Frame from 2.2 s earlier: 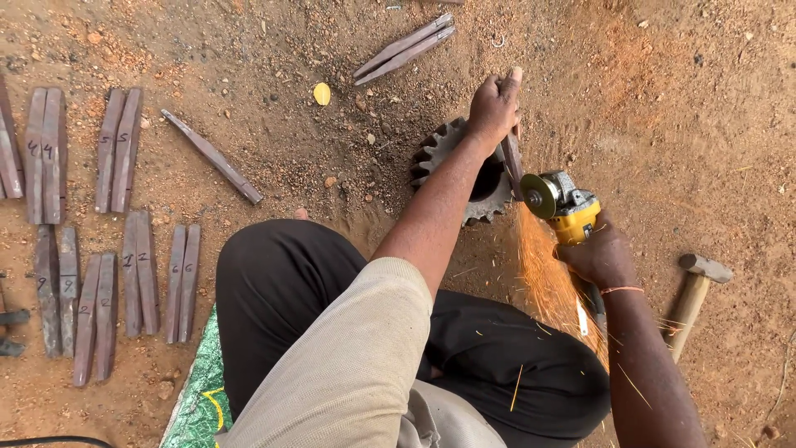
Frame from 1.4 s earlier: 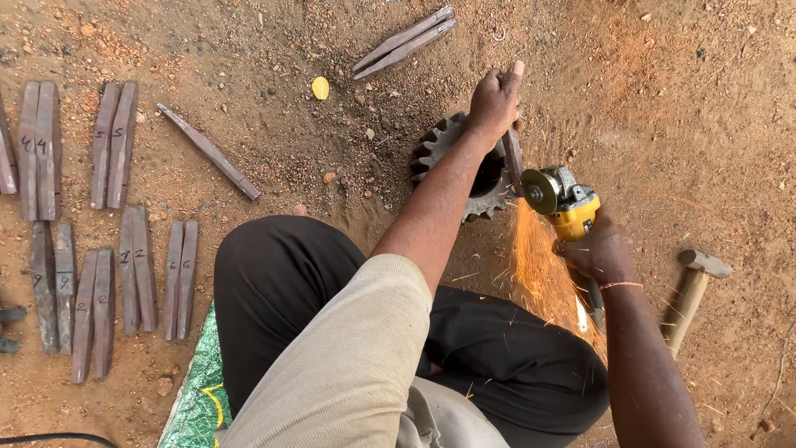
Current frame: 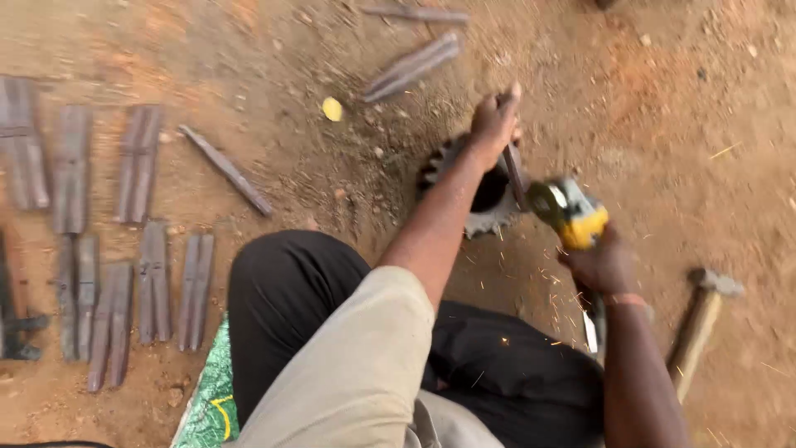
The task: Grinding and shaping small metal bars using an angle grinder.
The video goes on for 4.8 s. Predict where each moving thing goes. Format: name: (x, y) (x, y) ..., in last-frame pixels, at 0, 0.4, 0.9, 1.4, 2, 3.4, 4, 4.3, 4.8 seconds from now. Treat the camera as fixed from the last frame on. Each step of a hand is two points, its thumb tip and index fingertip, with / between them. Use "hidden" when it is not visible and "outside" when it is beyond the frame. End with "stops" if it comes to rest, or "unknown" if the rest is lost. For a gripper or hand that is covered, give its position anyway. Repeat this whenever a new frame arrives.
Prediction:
yellow angle grinder: (582, 229) (653, 237) (571, 231) (570, 224) (568, 219) (599, 237) (610, 247) (617, 240) (617, 252)
tapered metal bar: (510, 154) (476, 129) (499, 135) (500, 136) (503, 135) (485, 166) (489, 174) (523, 90) (474, 82)
left hand: (515, 80)/(511, 97) (463, 51)/(472, 65) (507, 65)/(500, 92) (508, 68)/(504, 88) (512, 67)/(508, 89) (443, 117)/(431, 131) (462, 166)/(465, 164) (494, 95)/(486, 85) (289, 190)/(254, 158)
right hand: (561, 249)/(590, 223) (612, 249)/(644, 226) (553, 257)/(583, 224) (553, 251)/(584, 218) (552, 248)/(583, 215) (571, 256)/(603, 238) (581, 256)/(608, 240) (583, 251)/(609, 236) (586, 258)/(613, 236)

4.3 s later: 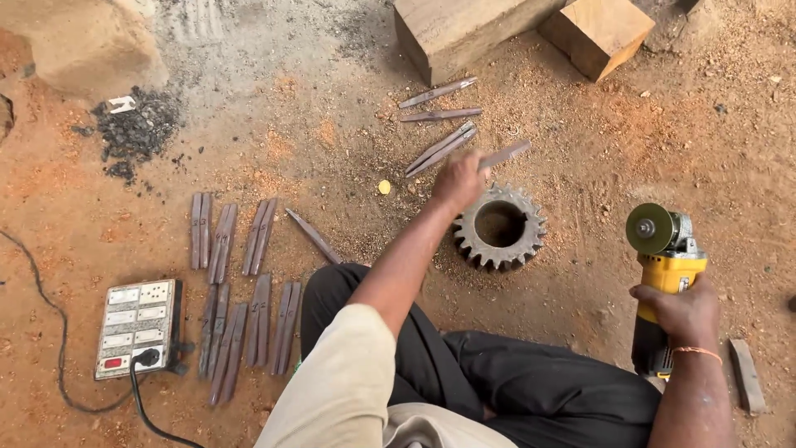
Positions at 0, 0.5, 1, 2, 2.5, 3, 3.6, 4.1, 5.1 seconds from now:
yellow angle grinder: (669, 274) (664, 281) (615, 264) hidden hidden (662, 314) (664, 270) (644, 266) (636, 260)
tapered metal bar: (493, 159) (458, 158) stops
tapered metal bar: (313, 236) (313, 236) (313, 236) (313, 236) (313, 236) (337, 209) (510, 206) (515, 193) (527, 224)
left hand: (486, 171)/(482, 167) (347, 251)/(330, 236) (298, 264)/(287, 258) (340, 254)/(339, 254) (322, 227)/(318, 234) (349, 209)/(335, 204) (507, 194)/(505, 191) (498, 182)/(495, 186) (526, 236)/(520, 224)
right hand: (633, 290)/(662, 273) (629, 292)/(654, 267) (587, 290)/(615, 265) unknown

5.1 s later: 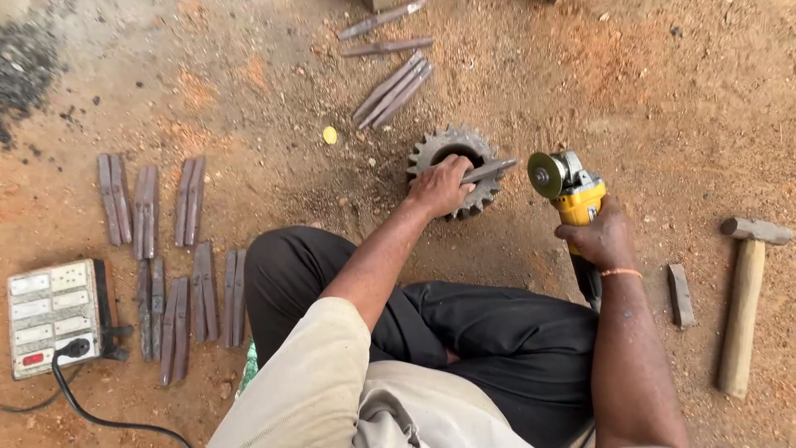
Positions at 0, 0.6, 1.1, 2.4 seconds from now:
yellow angle grinder: (580, 207) (572, 202) (603, 209) (599, 203)
left hand: (473, 186)/(466, 173) (484, 189)/(472, 181) (472, 195)/(460, 185) (427, 185)/(433, 177)
right hand: (559, 233)/(589, 205) (550, 227)/(585, 199) (573, 228)/(601, 207) (573, 226)/(606, 203)

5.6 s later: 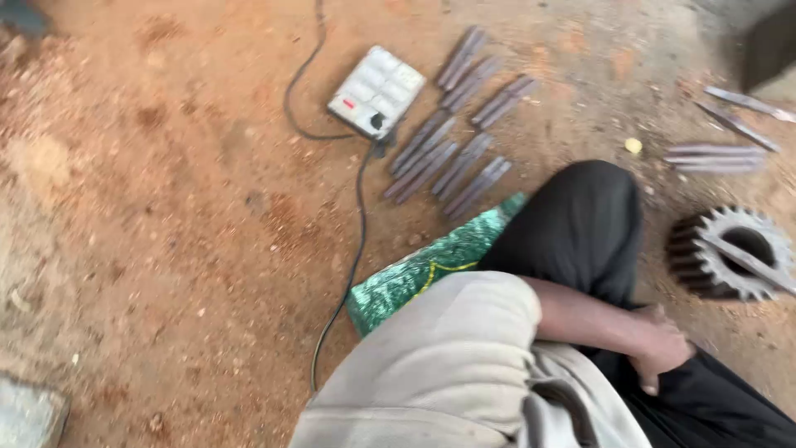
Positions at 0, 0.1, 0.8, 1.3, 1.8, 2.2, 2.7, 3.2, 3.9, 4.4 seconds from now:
yellow angle grinder: hidden hidden outside outside outside outside outside (795, 356) stops
tapered metal bar: (750, 263) (750, 263) (732, 278) (744, 266) (734, 264) (738, 274) (731, 269) stops
left hand: (625, 382)/(640, 351) (665, 407)/(715, 364) (705, 286)/(700, 271) (730, 274)/(701, 271) (705, 276)/(683, 262) (706, 282)/(693, 273) (716, 289)/(693, 275) stops
right hand: (731, 319)/(778, 303) (754, 344)/outside (795, 404)/outside (769, 366)/outside (757, 357)/outside (769, 368)/outside (765, 371)/outside (761, 369)/outside (758, 371)/outside (754, 369)/outside

